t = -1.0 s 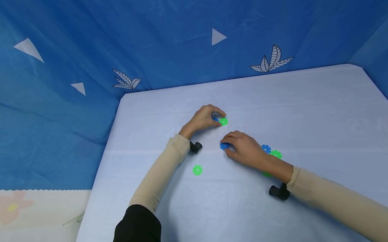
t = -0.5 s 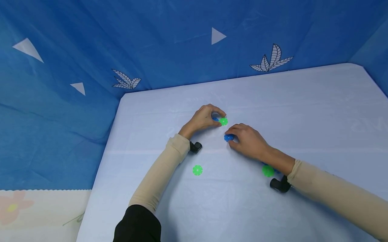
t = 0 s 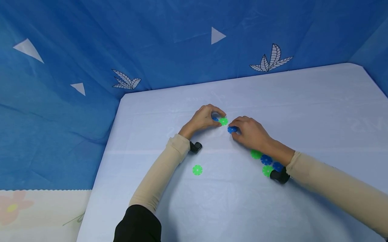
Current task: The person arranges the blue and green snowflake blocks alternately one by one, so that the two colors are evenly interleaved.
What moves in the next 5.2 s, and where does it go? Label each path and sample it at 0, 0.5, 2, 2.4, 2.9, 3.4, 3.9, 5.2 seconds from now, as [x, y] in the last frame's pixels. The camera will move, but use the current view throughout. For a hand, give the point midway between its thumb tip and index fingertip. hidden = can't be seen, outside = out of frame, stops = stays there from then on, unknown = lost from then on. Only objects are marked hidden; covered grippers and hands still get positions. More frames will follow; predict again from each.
blue snowflake block: [232, 130] [232, 124] [232, 122] stops
green snowflake block: [197, 170] [197, 170] [197, 170] [197, 170] [197, 170] [197, 170] [197, 172] [210, 174]
left hand: [224, 121] [224, 121] [224, 120] [224, 120] [223, 120] [224, 120] [224, 120] [233, 120]
right hand: [231, 130] [232, 125] [231, 124] [232, 120] [224, 127] [200, 171] [194, 174] [208, 177]

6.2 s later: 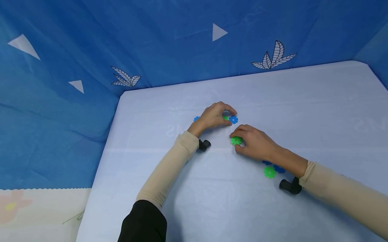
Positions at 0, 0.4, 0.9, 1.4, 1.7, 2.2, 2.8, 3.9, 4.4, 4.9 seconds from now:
green snowflake block: [236, 141] [239, 132] [241, 126] [244, 122] stops
left hand: [235, 119] [235, 119] [235, 120] [235, 119] [235, 119] [235, 119] [235, 120] [237, 118] [244, 117] [244, 119]
right hand: [234, 143] [238, 134] [240, 128] [243, 124] [243, 123] [242, 123] [243, 120] [267, 147] [268, 149] [265, 150]

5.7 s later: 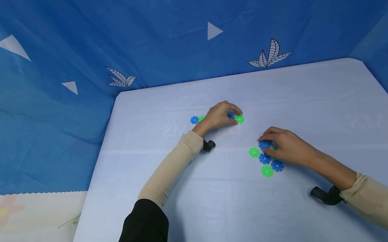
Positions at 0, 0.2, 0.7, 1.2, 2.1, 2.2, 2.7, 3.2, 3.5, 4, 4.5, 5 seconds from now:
blue snowflake block: [264, 145] [263, 142] [257, 132] [252, 122] [249, 119] stops
left hand: [241, 119] [241, 119] [241, 118] [241, 119] [241, 119] [240, 119] [241, 119] [240, 119] [241, 119] [242, 119] [251, 118] [252, 119]
right hand: [262, 148] [261, 145] [257, 133] [251, 123] [249, 120] [249, 120] [250, 119] [255, 131] [255, 148] [254, 155] stops

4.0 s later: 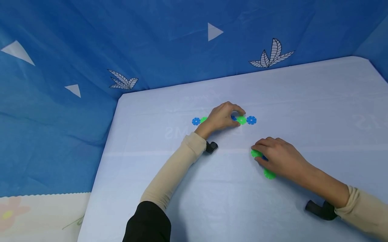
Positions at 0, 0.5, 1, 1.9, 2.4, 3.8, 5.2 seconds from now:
green snowflake block: [256, 154] [256, 154] [256, 154] [260, 142] [263, 133] [262, 120] [262, 120]
left hand: [244, 120] [253, 119] stops
right hand: [256, 156] [256, 157] [255, 157] [258, 145] [262, 135] [262, 120] [268, 132]

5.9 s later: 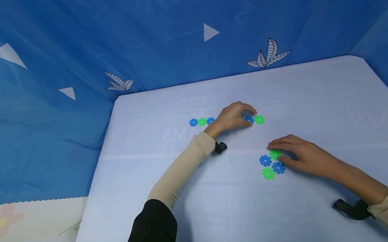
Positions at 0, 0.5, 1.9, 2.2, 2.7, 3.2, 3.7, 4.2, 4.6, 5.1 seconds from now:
blue snowflake block: [266, 161] [266, 161] [264, 161] [263, 156] [265, 146] [269, 134] [271, 125] [271, 122] stops
right hand: [275, 156] [270, 160] [264, 164] [263, 160] [264, 149] [269, 136] [271, 126] [271, 122] stops

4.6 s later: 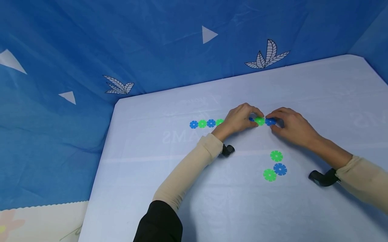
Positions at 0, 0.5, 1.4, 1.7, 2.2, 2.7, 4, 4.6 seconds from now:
green snowflake block: [276, 156] [276, 156] [276, 156] [276, 156] [276, 156] [277, 157] [275, 149] [281, 137]
left hand: [262, 121] [262, 121] [263, 121] [262, 121] [266, 120] [275, 121] stops
right hand: [271, 122] [271, 121] [277, 124] [276, 144] [277, 154] [276, 158] [274, 154] [280, 140]

